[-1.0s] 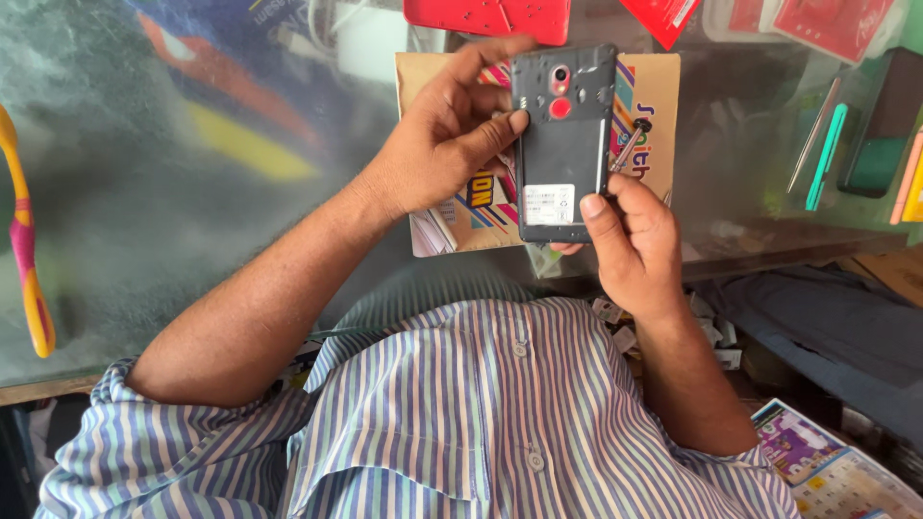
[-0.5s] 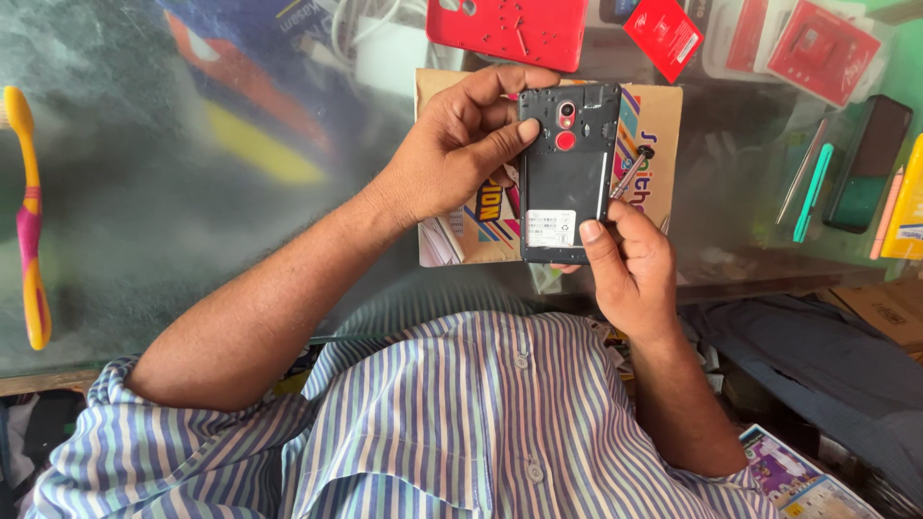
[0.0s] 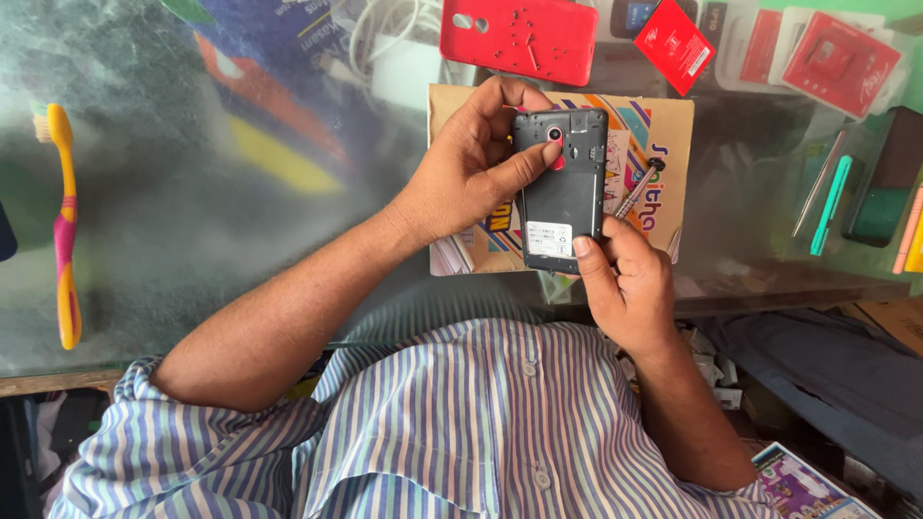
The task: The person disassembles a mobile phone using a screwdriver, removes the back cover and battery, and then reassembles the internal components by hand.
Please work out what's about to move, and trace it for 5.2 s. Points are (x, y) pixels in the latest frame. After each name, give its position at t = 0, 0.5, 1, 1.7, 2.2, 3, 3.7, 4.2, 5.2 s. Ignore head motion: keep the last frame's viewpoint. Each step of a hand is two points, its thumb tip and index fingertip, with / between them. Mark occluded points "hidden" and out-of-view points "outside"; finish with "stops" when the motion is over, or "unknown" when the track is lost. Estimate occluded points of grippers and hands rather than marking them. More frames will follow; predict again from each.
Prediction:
black smartphone without back cover: (561, 190) (556, 190) (560, 188) (547, 176) (574, 160) (591, 164) (585, 168) (562, 178) (576, 165)
left hand: (549, 152)/(543, 116) (541, 141)/(534, 118) (542, 141)/(542, 115) (535, 143)/(531, 78) (532, 132)/(541, 79) (533, 137)/(552, 75) (547, 172)/(552, 77) (551, 198)/(533, 74) (528, 137)/(542, 90)
right hand: (581, 236)/(575, 222) (581, 238)/(579, 215) (581, 244)/(591, 213) (566, 257)/(590, 208) (637, 249)/(599, 211) (683, 225)/(615, 204) (649, 223)/(603, 202) (603, 233)/(550, 218) (600, 234)/(584, 210)

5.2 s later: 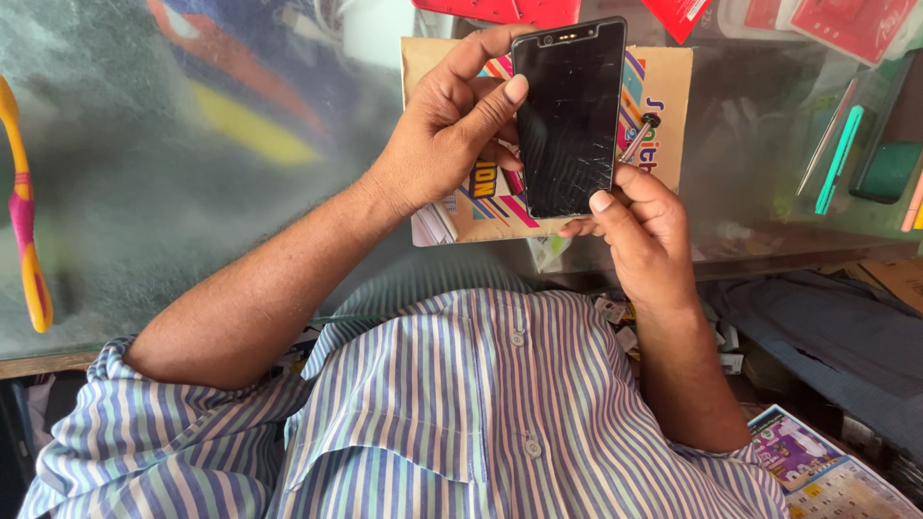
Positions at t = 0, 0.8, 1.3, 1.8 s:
black smartphone without back cover: (570, 120) (591, 138) (567, 127) (552, 144)
left hand: (517, 89)/(531, 39) (536, 125)/(536, 102) (523, 110)/(523, 90) (530, 115)/(520, 85)
right hand: (596, 194)/(580, 170) (619, 153)/(642, 127) (632, 165)/(638, 134) (596, 143)/(588, 128)

